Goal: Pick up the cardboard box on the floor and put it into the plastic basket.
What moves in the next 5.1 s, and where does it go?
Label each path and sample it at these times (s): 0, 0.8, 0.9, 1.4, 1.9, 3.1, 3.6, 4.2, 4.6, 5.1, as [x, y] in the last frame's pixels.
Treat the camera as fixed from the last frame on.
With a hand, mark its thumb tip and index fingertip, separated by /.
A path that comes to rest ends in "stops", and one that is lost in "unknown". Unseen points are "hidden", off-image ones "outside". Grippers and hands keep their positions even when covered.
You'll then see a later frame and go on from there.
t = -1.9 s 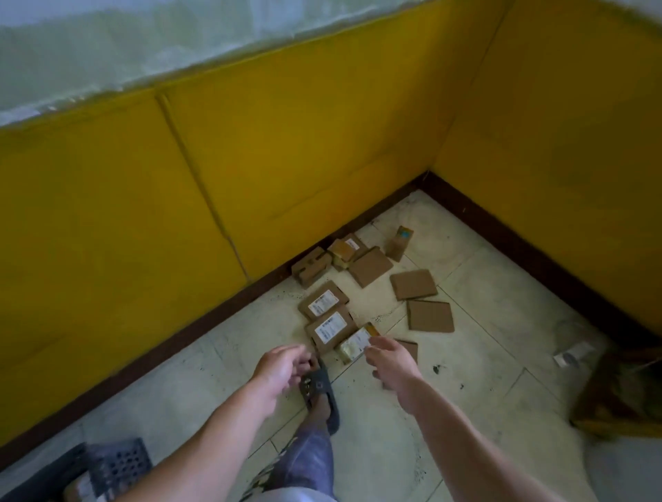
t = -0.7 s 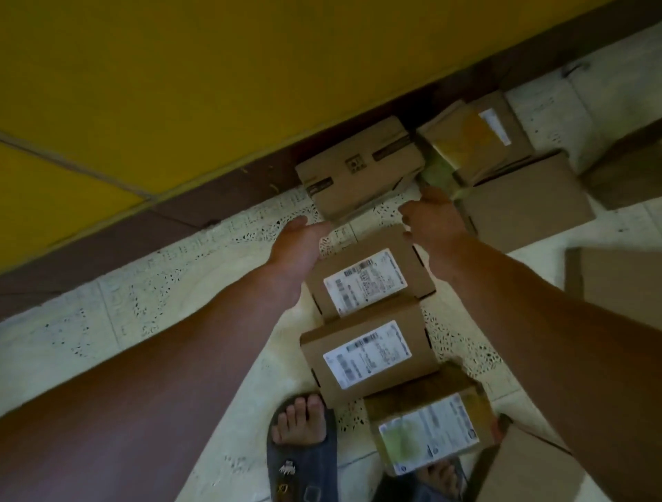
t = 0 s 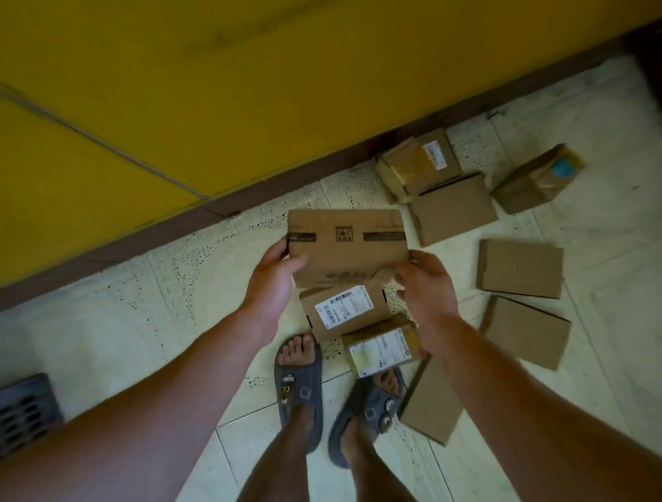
cardboard box with black printed stripe: [346, 246] hidden hidden hidden hidden outside outside outside outside outside

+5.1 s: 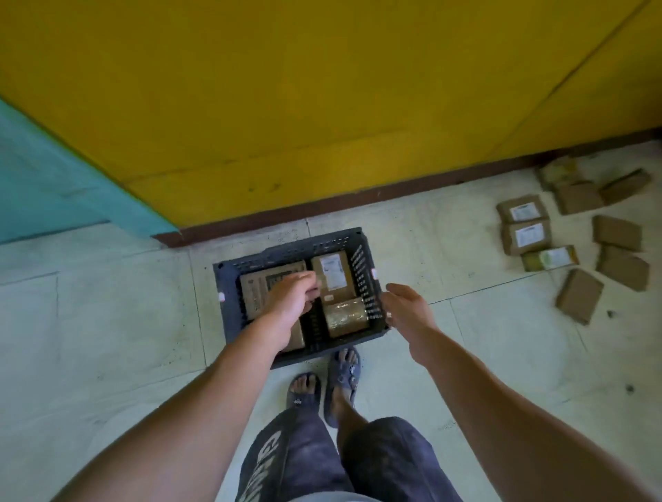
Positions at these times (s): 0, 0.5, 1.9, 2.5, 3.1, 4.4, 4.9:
cardboard box with stained label and red edge: [550, 259] [550, 259] [550, 259] [550, 259] [566, 263] outside outside
left hand: [314, 274]/[321, 274] [559, 273]/[553, 273] outside [591, 254]/[576, 255] [567, 258]/[565, 261] outside outside
right hand: [380, 298]/[375, 294] [648, 326]/[633, 313] outside [624, 251]/[613, 252] [600, 259]/[592, 259] outside outside

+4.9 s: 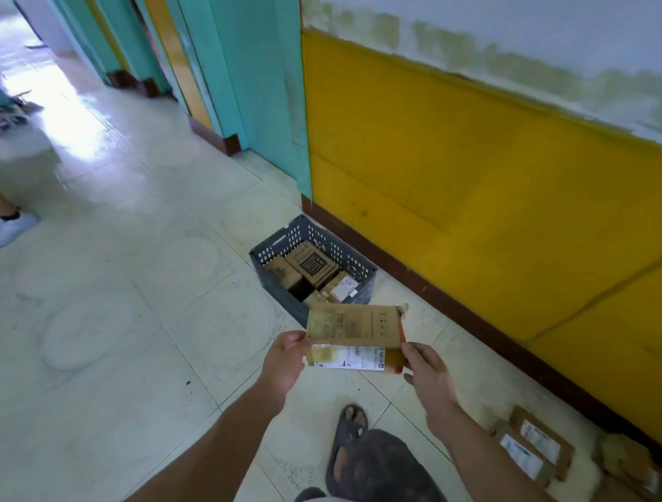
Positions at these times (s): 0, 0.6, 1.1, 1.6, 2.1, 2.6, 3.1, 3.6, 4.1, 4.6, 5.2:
cardboard box with stained label and red edge: [355, 337] [316, 220] [304, 210] [327, 249] [345, 272] stops
left hand: [311, 341]/[312, 340] [286, 225]/[291, 218] [288, 205]/[291, 204] [312, 247]/[316, 245] [329, 267]/[332, 264] [331, 266]/[333, 264] [340, 250]/[344, 251] [359, 229]/[365, 235] [459, 327]/[466, 337] [621, 476]/[630, 490] outside
right hand: [407, 345]/[399, 346] [348, 232]/[345, 231] [320, 226]/[316, 225] [339, 263]/[334, 260] [349, 282]/[347, 287] [343, 282]/[343, 287] [361, 261]/[359, 260] [376, 263]/[376, 262] [491, 396]/[490, 390] outside outside

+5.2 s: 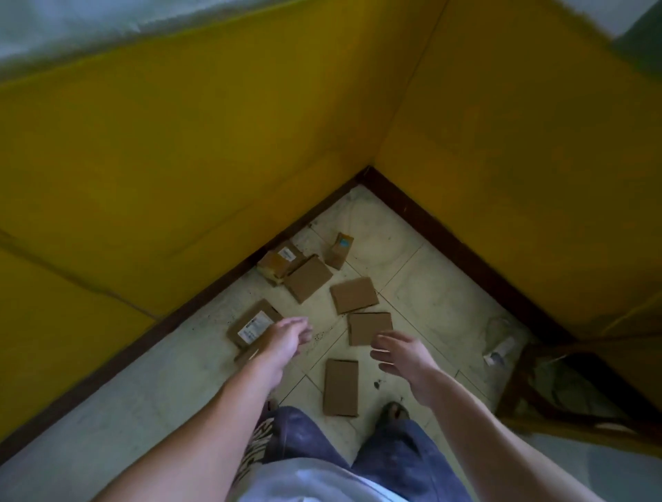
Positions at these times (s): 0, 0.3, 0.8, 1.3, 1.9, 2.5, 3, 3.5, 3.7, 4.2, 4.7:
yellow-taped cardboard box with blue sticker: [338, 250] [338, 250] [338, 250] [339, 248] [356, 264] [334, 308] [339, 457] outside outside outside outside
left hand: [302, 321]/[311, 317] [332, 271]/[336, 269] [362, 251]/[359, 253] [343, 249]/[340, 251] [348, 256]/[349, 263] [316, 320]/[317, 320] outside outside unknown
right hand: [381, 338]/[374, 336] [399, 281]/[394, 281] [390, 246]/[385, 245] [345, 234]/[347, 233] [370, 250]/[368, 256] [372, 316]/[365, 313] [393, 444]/[371, 423] outside outside outside outside

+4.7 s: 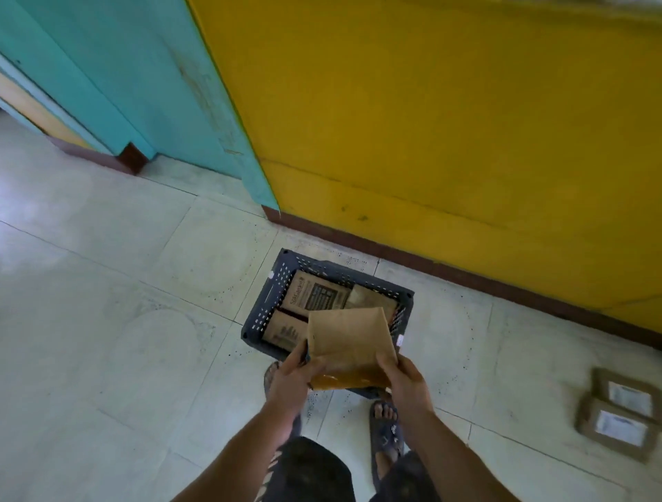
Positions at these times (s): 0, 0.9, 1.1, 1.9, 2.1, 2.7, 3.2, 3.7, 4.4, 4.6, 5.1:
yellow-taped cardboard box with blue sticker: [351, 348] [360, 333] [363, 330] [369, 330] stops
left hand: [332, 355]/[319, 334] [348, 316]/[346, 320] [353, 319]/[351, 320] [353, 322]/[356, 320] [358, 327]/[363, 326] [446, 362]/[457, 363] outside outside outside outside outside
right hand: [383, 348]/[388, 347] [372, 332]/[370, 339] [375, 328]/[376, 331] [370, 337]/[377, 328] [379, 347]/[375, 336] [504, 469]/[511, 441] outside outside outside outside outside

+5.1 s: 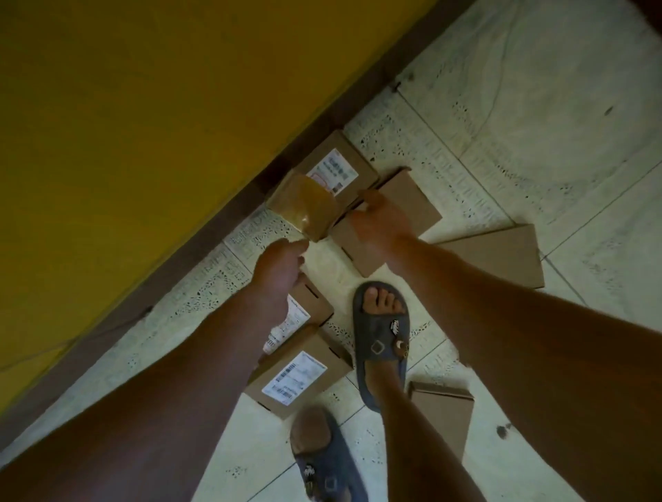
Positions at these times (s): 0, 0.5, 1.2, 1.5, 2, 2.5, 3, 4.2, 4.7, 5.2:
small yellow-taped cardboard box: [304, 205] [309, 225] outside outside hidden hidden hidden outside outside outside
left hand: [307, 245]/[305, 246] [310, 252]/[316, 248] outside unknown
right hand: [349, 209]/[351, 196] [334, 242]/[327, 240] unknown

